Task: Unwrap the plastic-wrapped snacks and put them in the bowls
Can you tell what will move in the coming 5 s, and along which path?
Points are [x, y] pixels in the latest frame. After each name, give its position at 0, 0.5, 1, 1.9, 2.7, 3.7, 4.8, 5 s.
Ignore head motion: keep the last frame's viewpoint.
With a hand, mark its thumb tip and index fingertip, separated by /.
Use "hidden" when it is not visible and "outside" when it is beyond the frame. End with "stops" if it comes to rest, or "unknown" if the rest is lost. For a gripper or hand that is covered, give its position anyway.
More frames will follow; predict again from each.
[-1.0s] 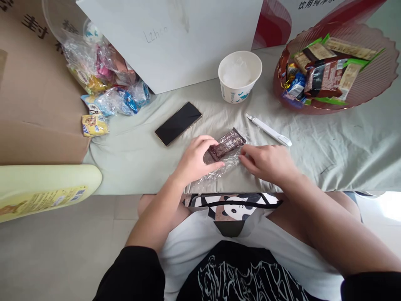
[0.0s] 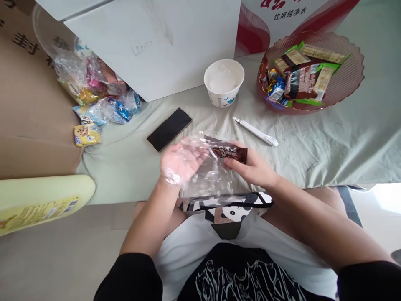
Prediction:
dark brown snack bar: [228, 151] [312, 94] [287, 57] stops
clear plastic wrap: [204, 170] [207, 154] [209, 152] [213, 150] [211, 150] [211, 158] [213, 137] [212, 147]
left hand: [181, 141]/[185, 146] [181, 136]/[181, 144] [186, 142]/[186, 155] [184, 142]/[194, 147] [169, 134]/[157, 127] [174, 139]/[172, 138] [173, 141]/[172, 142] [167, 141]/[165, 149]
right hand: [224, 161]/[218, 147] [297, 99]/[306, 81] [247, 143]/[246, 126] [256, 122]/[249, 138] [266, 120]/[275, 117] [251, 135]/[247, 132] [265, 126]/[264, 127] [263, 132]/[268, 137]

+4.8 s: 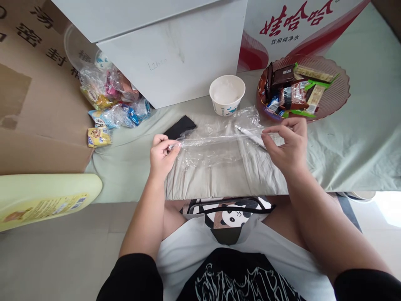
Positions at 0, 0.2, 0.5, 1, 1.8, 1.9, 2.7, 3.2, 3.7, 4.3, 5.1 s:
clear plastic wrap: [216, 142] [215, 151] [230, 167] [210, 156] [220, 160] [218, 161] [217, 152] [216, 157] [217, 147] [208, 138] [226, 94]
left hand: [180, 145]/[179, 146] [175, 144]/[172, 151] [184, 141]/[181, 148] [176, 133]/[206, 140] [206, 152]/[205, 155] [202, 152]/[202, 155] [210, 152]/[206, 148] [206, 149]/[201, 148] [195, 146]/[190, 139] [211, 129]/[207, 135] [196, 105]/[197, 106]
right hand: [263, 134]/[262, 135] [261, 139]/[266, 143] [289, 128]/[270, 133] [217, 164]/[223, 164] [231, 149]/[234, 132] [228, 150]/[231, 139] [224, 154]/[228, 144] [230, 149]/[232, 148] [230, 149]/[234, 146] [236, 149]/[229, 149] [240, 145]/[240, 151]

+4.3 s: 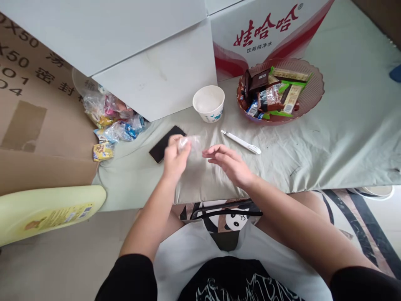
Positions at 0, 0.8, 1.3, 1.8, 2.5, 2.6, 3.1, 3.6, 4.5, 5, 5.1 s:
clear plastic wrap: [191, 146] [208, 102] stops
clear plastic wrap: [120, 130] [120, 130] [126, 133] [157, 150] [191, 148] [193, 148] [191, 150] [206, 155] [192, 147] [194, 158] [192, 162]
pair of blue snack packets: [130, 130] [130, 130] [129, 132] [161, 148] [195, 150] [196, 150] [194, 152] [198, 157] stops
white utility knife: [242, 142] [242, 142] [242, 142] [229, 138] [209, 151] [208, 152] [224, 138] [226, 141] stops
left hand: [190, 138]/[190, 143] [179, 117]/[180, 118] [137, 141]/[125, 131] [161, 157]/[156, 144] [195, 152]/[186, 136] [197, 153]/[191, 138] [184, 155]/[187, 138] [194, 157]/[192, 155] [184, 160]/[183, 164] [187, 159]/[185, 165] [181, 153]/[181, 160]
right hand: [212, 155]/[208, 155] [221, 150]/[223, 156] [217, 160]/[220, 163] [226, 151]/[225, 152] [213, 154]/[209, 155] [212, 154]/[208, 155] [223, 149]/[221, 134] [230, 154]/[226, 155] [228, 146]/[226, 146] [207, 161]/[207, 154] [207, 162]/[208, 153]

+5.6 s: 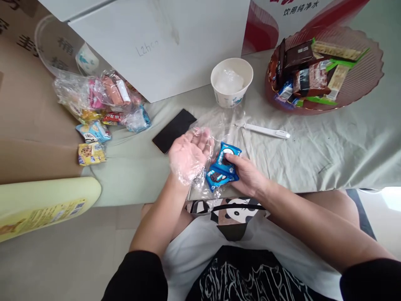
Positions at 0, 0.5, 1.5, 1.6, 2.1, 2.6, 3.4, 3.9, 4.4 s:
clear plastic wrap: [200, 159] [198, 146] [221, 146] [221, 146] [218, 175] [227, 137] [224, 140] [223, 152] [215, 145]
pair of blue snack packets: [224, 166] [244, 151] [337, 97] [350, 63] [298, 86] stops
left hand: [183, 133]/[188, 135] [141, 125]/[148, 122] [179, 127]/[179, 136] [181, 128]/[180, 139] [186, 137]/[188, 153] [197, 134]/[200, 130] [184, 135]/[190, 134] [194, 137]/[193, 137] [175, 126]/[171, 126]
right hand: [224, 152]/[222, 153] [256, 133]/[234, 130] [324, 99]/[340, 72] [326, 86]/[397, 16] [226, 171]/[225, 134] [246, 135]/[246, 141] [262, 118]/[264, 129] [256, 120]/[260, 130] [250, 127]/[257, 113]

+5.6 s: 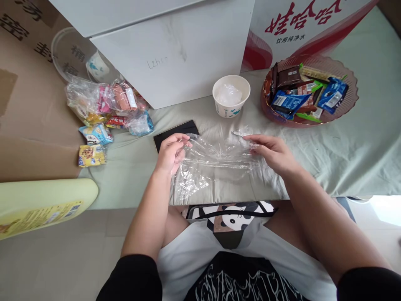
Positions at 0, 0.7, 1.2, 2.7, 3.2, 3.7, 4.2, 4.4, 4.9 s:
clear plastic wrap: [213, 161] [215, 166] [236, 149] [229, 153] [221, 148] [226, 159] [227, 201] [218, 172] [220, 168]
left hand: [186, 144]/[186, 141] [192, 155]/[189, 141] [189, 146]/[186, 139] [194, 151]/[188, 131] [187, 145]/[183, 136] [178, 143]/[174, 149] [201, 146]/[204, 150] [174, 138]/[208, 136] [211, 155]/[211, 156]
right hand: [250, 146]/[242, 140] [244, 152]/[237, 152] [267, 130]/[266, 123] [264, 133]/[267, 124] [260, 137]/[259, 129] [279, 141]/[271, 147] [227, 182]/[223, 179] [222, 166]/[230, 172] [233, 153]/[235, 157]

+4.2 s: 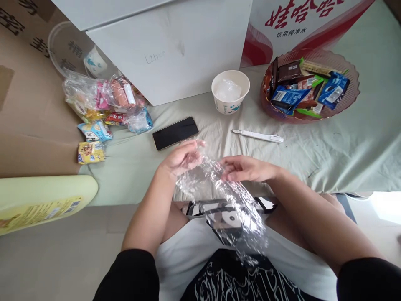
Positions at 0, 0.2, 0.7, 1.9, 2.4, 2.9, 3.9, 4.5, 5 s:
clear plastic wrap: [226, 196] [217, 167] [219, 164] [221, 150] [220, 154] [220, 143] [214, 150] [227, 88] [231, 88]
left hand: [199, 142]/[203, 147] [171, 133]/[207, 132] [210, 151]/[209, 152] [216, 152]/[213, 149] [203, 144]/[202, 151] [213, 147]/[211, 143] [210, 151]/[202, 149] [229, 81]/[232, 74] [218, 111]/[219, 112]
right hand: [225, 178]/[221, 175] [221, 161]/[228, 168] [231, 149]/[234, 153] [228, 151]/[233, 149] [234, 143]/[238, 152] [232, 150]/[234, 150] [226, 153]/[227, 152] [233, 135]/[234, 141] [237, 140]/[238, 146]

